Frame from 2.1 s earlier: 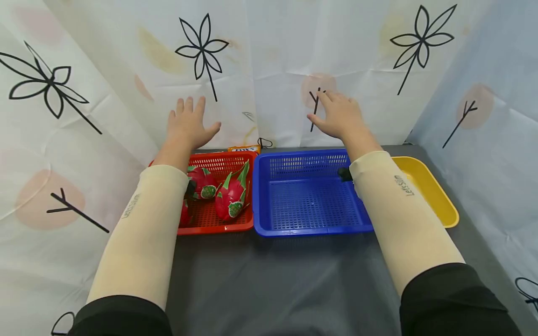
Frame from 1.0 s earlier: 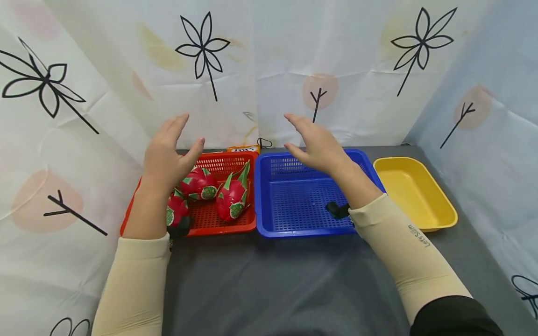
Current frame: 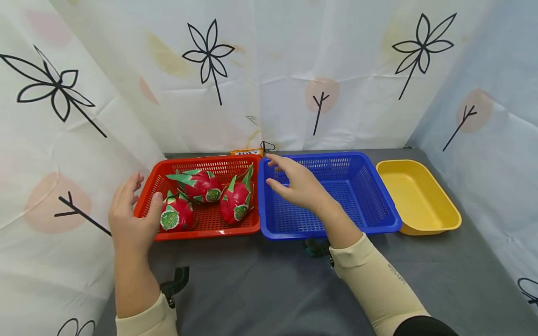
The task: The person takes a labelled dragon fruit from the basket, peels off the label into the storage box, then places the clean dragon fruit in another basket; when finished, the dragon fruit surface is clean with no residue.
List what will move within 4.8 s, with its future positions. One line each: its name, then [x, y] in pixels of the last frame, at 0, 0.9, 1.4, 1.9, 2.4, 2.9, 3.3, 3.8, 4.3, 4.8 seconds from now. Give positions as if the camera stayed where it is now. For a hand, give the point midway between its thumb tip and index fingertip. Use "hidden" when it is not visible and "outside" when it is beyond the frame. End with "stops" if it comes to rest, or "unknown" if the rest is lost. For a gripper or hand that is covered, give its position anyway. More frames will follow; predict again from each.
red dragon fruit: [235, 201] [235, 201] [230, 200] [230, 198] [216, 207] [217, 196] [236, 193] [278, 202] [344, 228] [374, 271]
left hand: [146, 182] [134, 222] [137, 225] [132, 227] stops
right hand: [264, 169] [233, 195] [222, 202] [225, 205] [218, 201] [224, 187] [245, 183] [292, 192] [366, 222] [397, 265]

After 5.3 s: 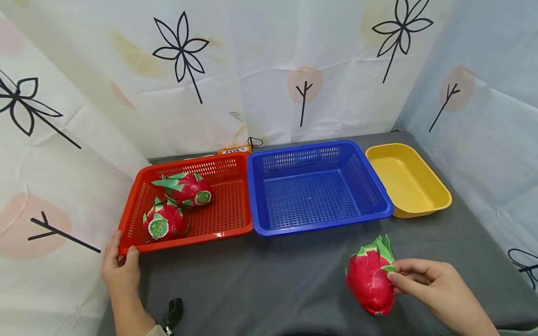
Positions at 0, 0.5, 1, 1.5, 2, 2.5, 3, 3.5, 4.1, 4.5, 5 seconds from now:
red dragon fruit: [371, 279] [345, 280] [337, 272] [336, 271] [335, 268] [335, 267] [335, 267] [334, 266] [332, 262] stops
round green and white label: hidden [361, 297] [346, 283] [342, 277] [340, 274] [339, 271] [337, 271] [334, 269] [325, 261] stops
left hand: [120, 240] [120, 239] [115, 242] [130, 234] [198, 229] [271, 245] [319, 265] [327, 270] [324, 262] stops
right hand: [388, 273] [352, 273] [338, 256] [335, 250] [335, 247] [334, 245] [332, 245] [333, 238] [339, 245] [330, 259] [327, 259]

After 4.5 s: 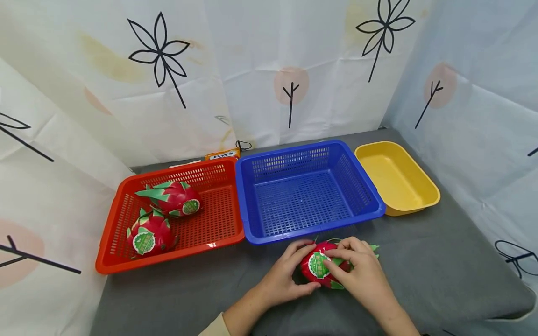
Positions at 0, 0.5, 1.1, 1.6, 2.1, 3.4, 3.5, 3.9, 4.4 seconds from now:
round green and white label: [319, 265] [318, 267] [317, 267] [318, 265] [331, 248] [382, 181] [384, 178] [387, 173] [382, 172]
right hand: [324, 263] [322, 263] [322, 265] [325, 262] [343, 244] [394, 181] [396, 179] [396, 173] [390, 174]

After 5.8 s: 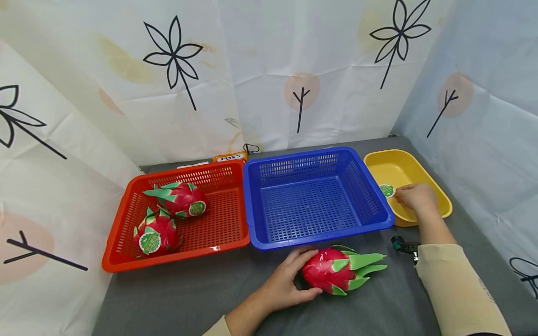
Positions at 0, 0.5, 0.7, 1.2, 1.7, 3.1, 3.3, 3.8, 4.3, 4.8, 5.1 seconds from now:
red dragon fruit: [330, 271] [330, 271] [330, 272] [330, 272] [330, 274] [330, 278] [331, 284] [332, 290] [319, 259] [289, 201] [280, 187]
left hand: [320, 274] [319, 274] [320, 275] [321, 276] [321, 278] [319, 276] [319, 282] [313, 286] [297, 259] [274, 209] [267, 192]
right hand: [398, 193] [403, 188] [403, 184] [395, 197] [390, 211] stops

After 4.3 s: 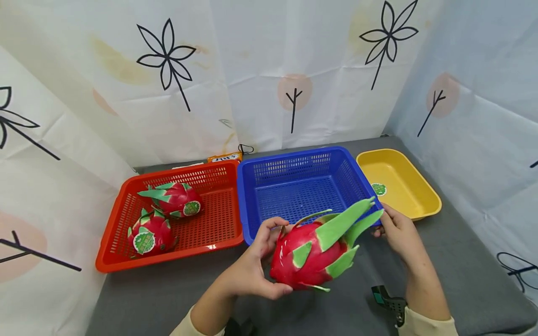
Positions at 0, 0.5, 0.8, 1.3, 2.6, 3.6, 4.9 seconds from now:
red dragon fruit: [309, 255] [281, 200] [272, 186] [282, 195] [281, 189] [272, 189] [272, 189]
left hand: [288, 255] [266, 207] [260, 191] [270, 196] [270, 185] [252, 185] [86, 254]

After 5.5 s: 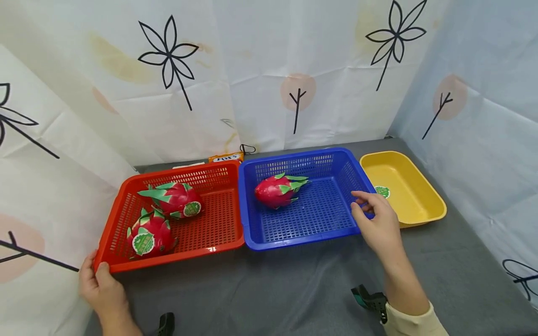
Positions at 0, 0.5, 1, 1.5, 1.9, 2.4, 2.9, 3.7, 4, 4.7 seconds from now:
red dragon fruit: [177, 200] [177, 200] [177, 200] [177, 200] [173, 200] [177, 203] [184, 208] [180, 196] [187, 190] [241, 192]
right hand: [353, 200] [304, 184] [244, 178] [185, 184] [170, 189] [184, 201] [185, 203] [186, 188] [202, 181] [269, 199]

